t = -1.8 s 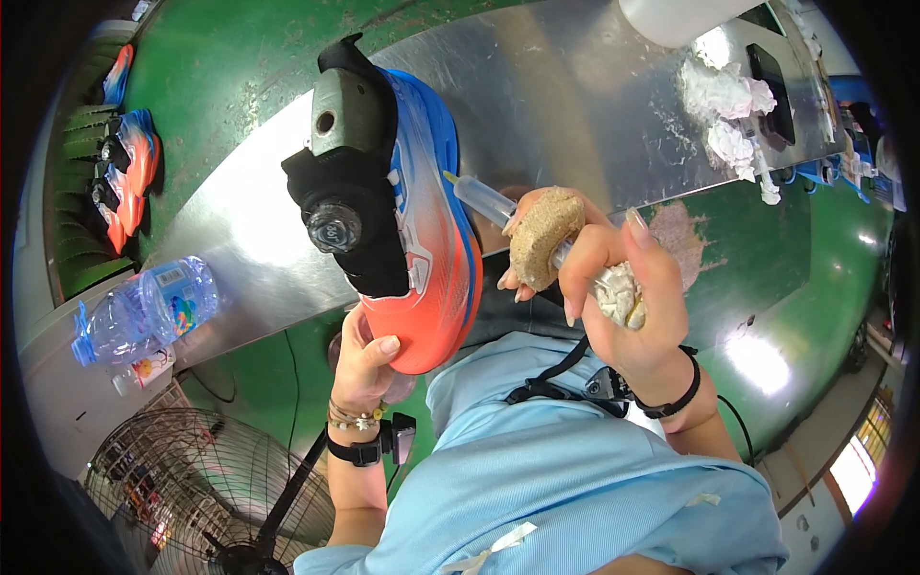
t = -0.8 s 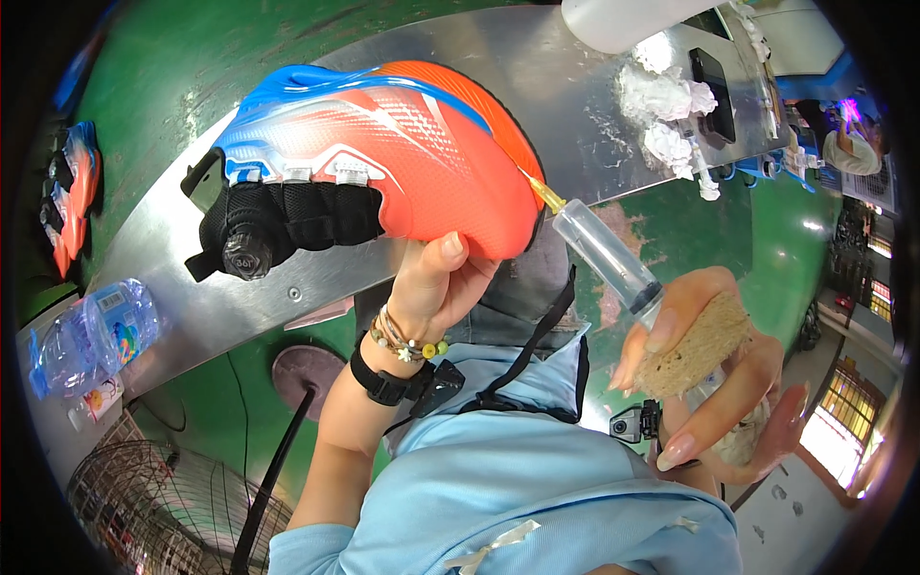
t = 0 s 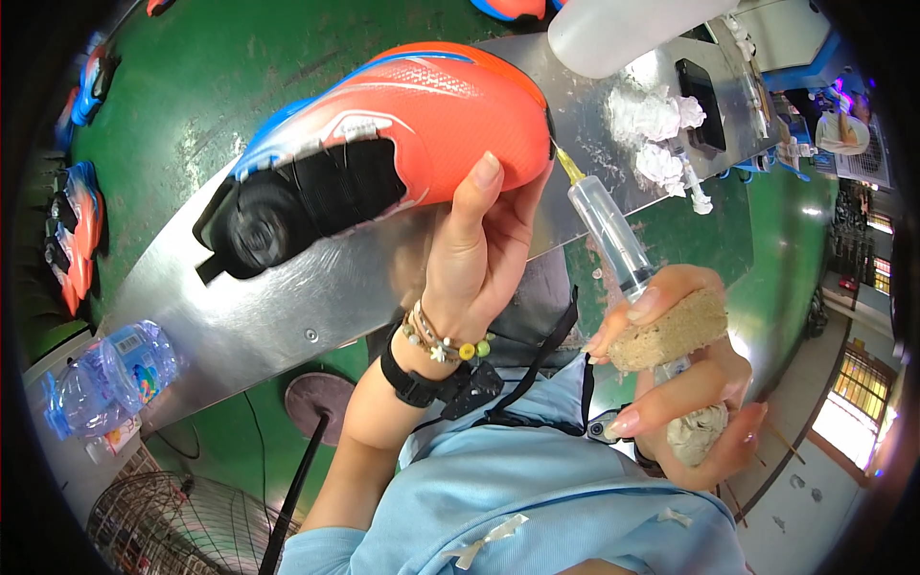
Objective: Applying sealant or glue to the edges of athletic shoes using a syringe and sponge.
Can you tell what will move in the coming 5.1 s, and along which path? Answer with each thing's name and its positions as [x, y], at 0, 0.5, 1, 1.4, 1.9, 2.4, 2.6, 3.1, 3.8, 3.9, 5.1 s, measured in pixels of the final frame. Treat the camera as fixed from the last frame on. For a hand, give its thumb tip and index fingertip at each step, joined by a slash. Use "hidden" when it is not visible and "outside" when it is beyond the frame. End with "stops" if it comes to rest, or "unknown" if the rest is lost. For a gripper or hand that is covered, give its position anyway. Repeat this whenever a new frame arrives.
glue syringe with sponge: [647, 302] [613, 291] [644, 260] [660, 203] [666, 177] [666, 185] [670, 184] [656, 175] [779, 277] [772, 270] [564, 238]
orange and blue athletic shoe: [385, 151] [374, 103] [362, 75] [100, 157] [92, 163] stops
orange and blue athletic shoe: [510, 7] [510, 7] [510, 7] [510, 7] [510, 7] outside [422, 75] [321, 269] [522, 192] [516, 192] [381, 132]
left hand: [466, 156]/[490, 127] [461, 112]/[504, 118] [442, 91]/[471, 90] [111, 203]/[120, 199] outside/[390, 30] outside [307, 172]/[332, 172] [184, 301]/[183, 272] [599, 256]/[534, 7] [596, 260]/[534, 7] [231, 16]/outside
right hand: [768, 412]/[621, 431] [682, 410]/[585, 391] [686, 395]/[606, 358] [709, 242]/[636, 233] [704, 203]/[643, 199] [699, 207]/[650, 185] [701, 200]/[653, 176] [687, 185]/[643, 164] unknown

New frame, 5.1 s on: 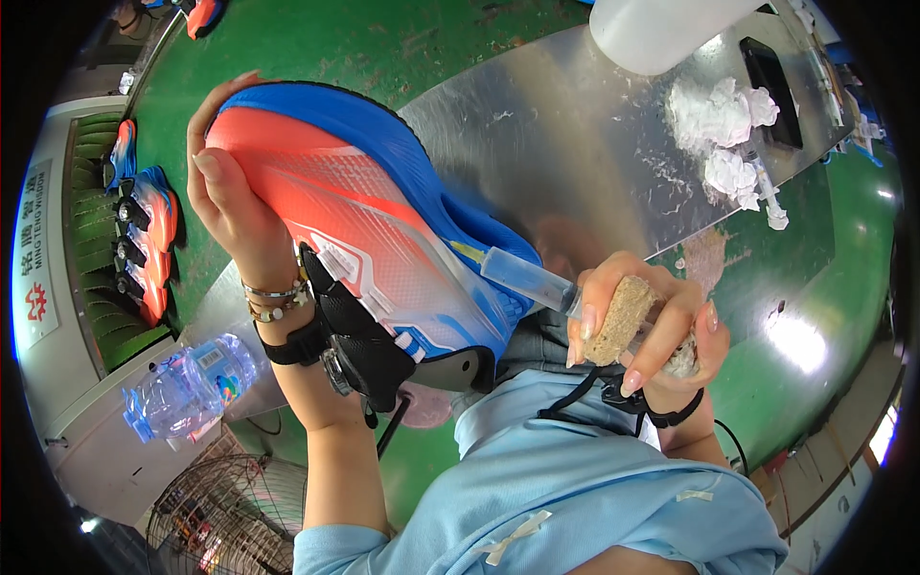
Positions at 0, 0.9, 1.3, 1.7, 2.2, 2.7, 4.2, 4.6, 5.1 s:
glue syringe with sponge: [592, 308] [625, 327] [604, 283] [593, 267] [590, 314] [642, 389] [722, 379] [712, 374] [789, 307]
orange and blue athletic shoe: [371, 237] [387, 239] [389, 220] [427, 270] [450, 285] [452, 297] [546, 201] [546, 200] [285, 122]
left hand: [194, 155]/[237, 86] [218, 143]/[252, 114] [247, 216]/[269, 230] [375, 372]/[376, 347] [458, 397]/[448, 357] [490, 391]/[508, 331] [615, 195]/[637, 181] [615, 168]/[647, 171] [355, 114]/[393, 103]
right hand: [726, 304]/[638, 389] [722, 335]/[646, 396] [695, 290]/[622, 351] [686, 264]/[635, 328] [695, 308]/[621, 368] [709, 419]/[671, 447] [765, 512]/[686, 477] [747, 472]/[686, 451] [813, 399]/[753, 369]

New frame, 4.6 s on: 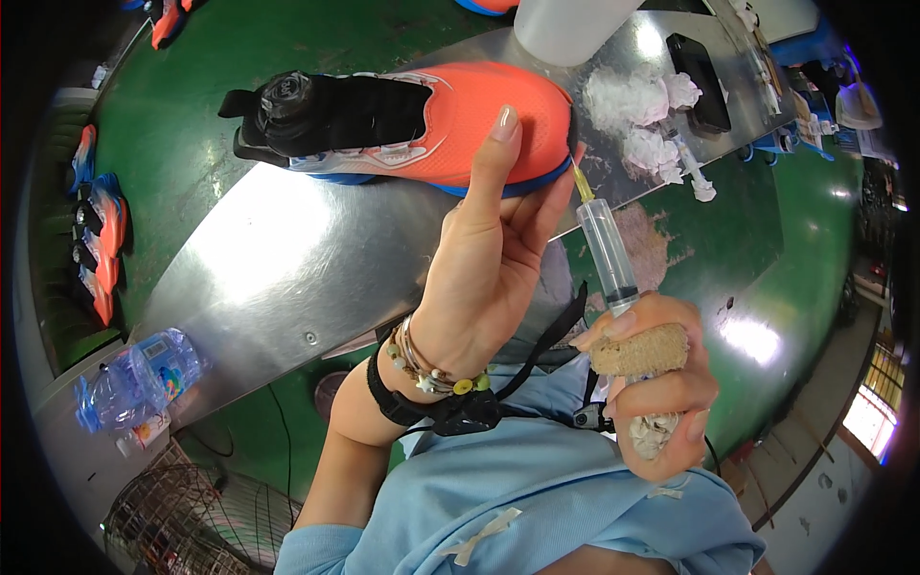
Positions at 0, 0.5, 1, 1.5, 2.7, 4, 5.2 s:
glue syringe with sponge: [628, 319] [712, 251] [670, 185] [654, 192] [652, 179] [643, 307] [543, 283]
orange and blue athletic shoe: [402, 126] [239, 104] [119, 184] [116, 199] stops
orange and blue athletic shoe: hidden outside outside outside [301, 287] [277, 198] [304, 238]
left hand: [500, 123]/[541, 132] [287, 106]/[323, 97] [139, 200]/[147, 197] outside/[494, 12] [185, 292]/[184, 221] [313, 301]/[256, 94] [153, 157]/[175, 119]
right hand: [691, 421]/[614, 408] [759, 341]/[683, 322] [709, 217]/[663, 229] [687, 223]/[635, 237] [701, 216]/[639, 238] [825, 325]/[680, 397] [639, 237]/[590, 337]

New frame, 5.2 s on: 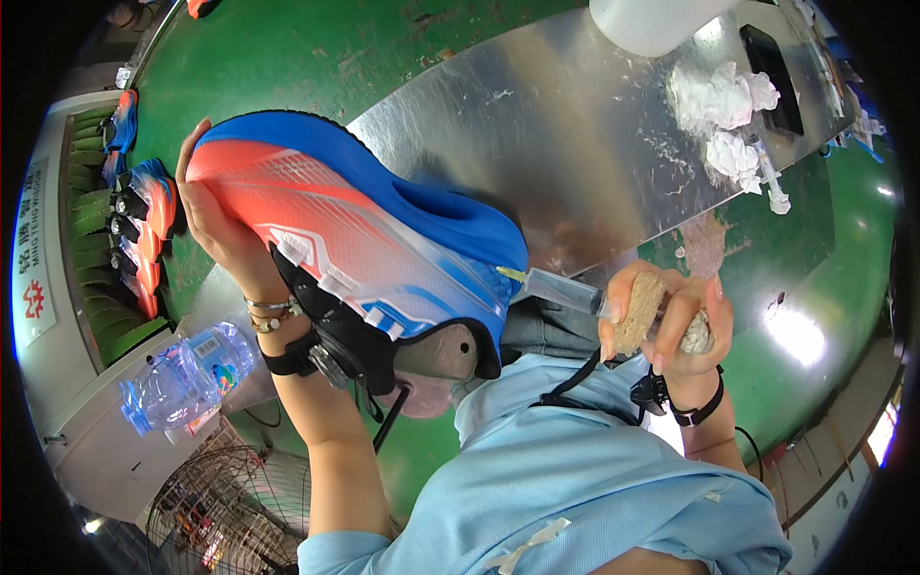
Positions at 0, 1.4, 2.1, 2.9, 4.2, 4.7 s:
glue syringe with sponge: [621, 308] [545, 298] [627, 383] [710, 374] [770, 269] [753, 187]
orange and blue athletic shoe: [359, 244] [408, 280] [410, 299] [437, 249] [294, 119] [162, 183]
left hand: [177, 178]/[200, 127] [398, 379]/[404, 348] [474, 363]/[500, 297] [537, 249]/[565, 162] [381, 104]/[431, 90] [195, 192]/[209, 194]
right hand: [724, 269]/[662, 368] [657, 292]/[593, 353] [723, 405]/[665, 440] [809, 458]/[700, 480] [807, 390]/[730, 327] [779, 230]/[728, 210]

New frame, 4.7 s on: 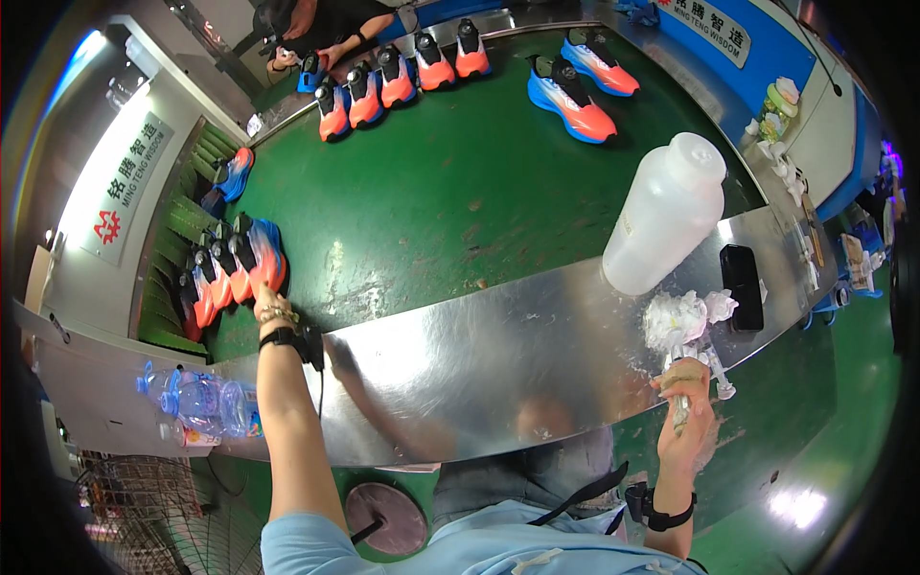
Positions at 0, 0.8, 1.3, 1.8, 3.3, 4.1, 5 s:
glue syringe with sponge: [684, 379] [692, 378] [673, 394] [677, 371] [652, 439] [586, 415] [580, 431]
orange and blue athletic shoe: [571, 102] [572, 99] [489, 327] [400, 456] [449, 408] [447, 366] [432, 347]
left hand: [284, 278]/[292, 286] [571, 109]/[572, 127] [430, 343]/[449, 327] [356, 460]/[371, 450] [496, 428]/[497, 312] [425, 294]/[432, 230] [355, 241]/[363, 221]
right hand: [699, 405]/[666, 397] [695, 410]/[672, 404] [661, 416]/[669, 392] [701, 381]/[688, 350] [730, 469]/[695, 499] [654, 407]/[618, 441] [638, 424]/[584, 450]

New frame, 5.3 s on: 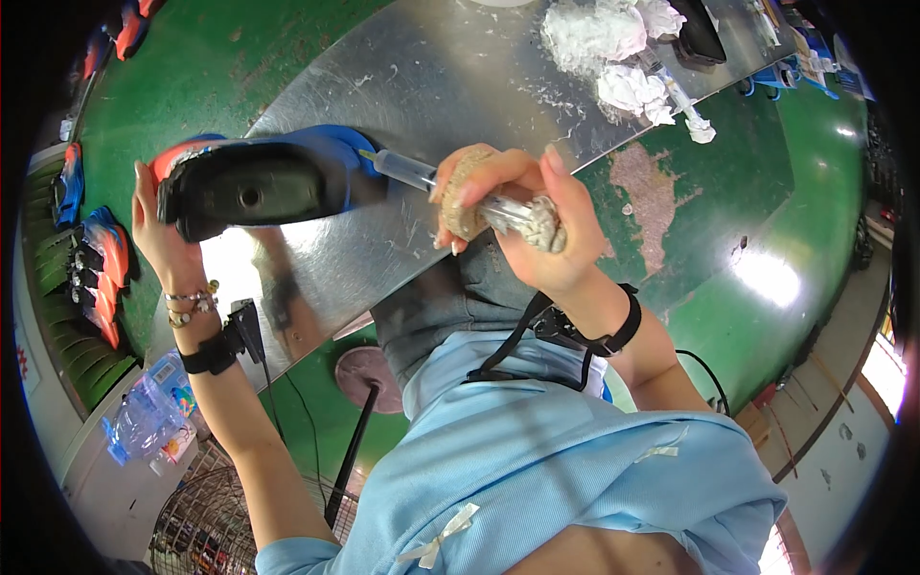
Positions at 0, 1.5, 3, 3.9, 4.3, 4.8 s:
glue syringe with sponge: [460, 191] [432, 298] [598, 293] [545, 312] [642, 234] [618, 108]
orange and blue athletic shoe: [266, 180] [320, 248] [339, 167] [290, 133] [236, 122] [115, 198]
left hand: [147, 176]/[151, 160] [352, 364]/[359, 325] [435, 177]/[455, 122] [379, 104]/[430, 94] [267, 126]/[305, 103] [115, 265]/[114, 246]
right hand: [564, 149]/[469, 201] [559, 230]/[435, 303] [764, 347]/[569, 373] [635, 379]/[528, 383] [687, 334]/[592, 299] [642, 121]/[593, 137]

